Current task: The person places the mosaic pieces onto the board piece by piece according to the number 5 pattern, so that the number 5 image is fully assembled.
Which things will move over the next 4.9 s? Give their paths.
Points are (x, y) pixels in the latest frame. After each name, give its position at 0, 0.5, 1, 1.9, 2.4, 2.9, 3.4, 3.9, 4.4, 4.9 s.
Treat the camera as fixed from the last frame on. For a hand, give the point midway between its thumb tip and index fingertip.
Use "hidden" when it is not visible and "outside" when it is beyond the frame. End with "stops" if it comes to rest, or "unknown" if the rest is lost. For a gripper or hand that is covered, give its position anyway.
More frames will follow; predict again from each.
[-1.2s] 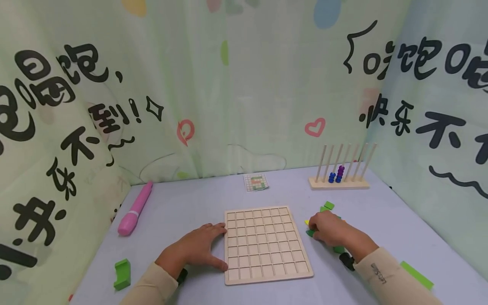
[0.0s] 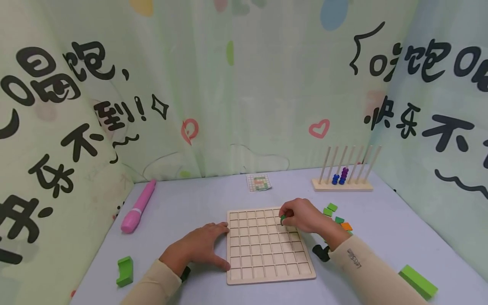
dark green quarter-circle tile: (283, 220) (258, 216) (252, 222) stops
orange square tile: hidden (326, 220) (326, 220) (326, 220) (326, 220) (326, 220) (326, 220) (325, 219) (323, 220) (308, 217)
right hand: (287, 219) (265, 212) (259, 218) (258, 219) (268, 215) (312, 213) (331, 218) (332, 219) (330, 218) (313, 215)

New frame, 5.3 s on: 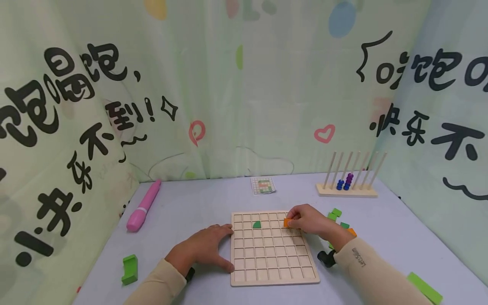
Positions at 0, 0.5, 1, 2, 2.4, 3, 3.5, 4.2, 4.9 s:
orange square tile: (287, 223) (260, 230) stops
right hand: (293, 221) (267, 228) (264, 229) (272, 225) (302, 222) (349, 227) (352, 229) (354, 231) (352, 224)

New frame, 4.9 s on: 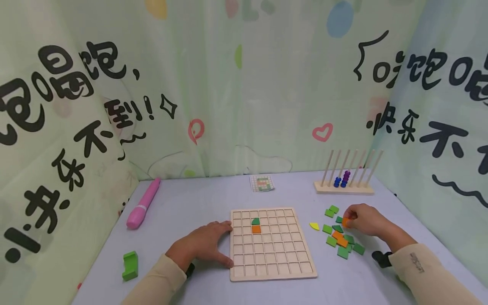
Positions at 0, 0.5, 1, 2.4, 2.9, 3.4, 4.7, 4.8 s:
orange square tile: (345, 222) (307, 219) (274, 223) (256, 238) stops
right hand: (349, 221) (312, 219) (280, 222) (262, 234) (268, 233) (307, 227) (340, 234) (340, 233)

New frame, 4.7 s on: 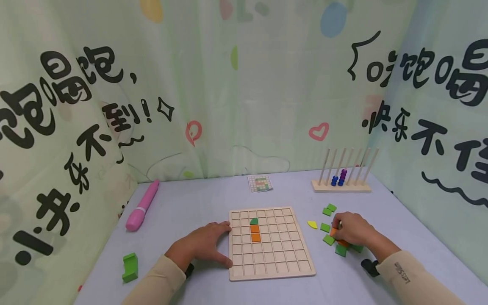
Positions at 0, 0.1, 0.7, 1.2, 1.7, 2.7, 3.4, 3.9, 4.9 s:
orange square tile: (334, 232) (333, 232) (329, 229) (307, 227) (283, 230) (264, 236) stops
right hand: (338, 231) (337, 230) (333, 226) (313, 225) (288, 227) (272, 232) (273, 234) (294, 231) (340, 236)

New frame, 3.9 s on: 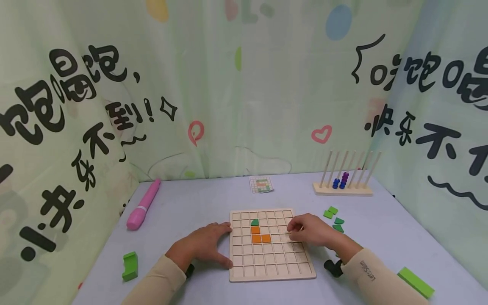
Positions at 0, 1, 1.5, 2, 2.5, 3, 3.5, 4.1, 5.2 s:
orange square tile: hidden hidden (345, 244) (342, 238) (318, 233) (292, 233) (276, 235) stops
right hand: (295, 233) (342, 240) (347, 243) (344, 234) (321, 230) (296, 230) (281, 232) (280, 233) (332, 208)

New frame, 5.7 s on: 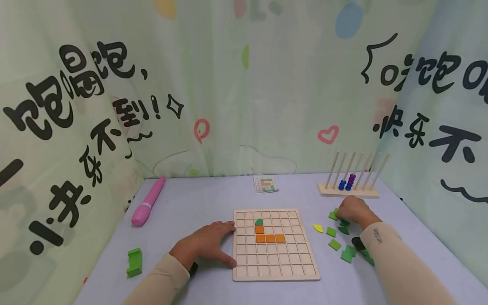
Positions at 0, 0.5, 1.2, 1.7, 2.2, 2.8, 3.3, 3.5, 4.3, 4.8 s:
light green square tile: (336, 211) (336, 210) (319, 205) (284, 209) (268, 219) stops
right hand: (344, 213) (344, 210) (324, 204) (290, 208) (275, 217) (274, 218) (280, 214) (290, 212) (333, 211) (345, 217)

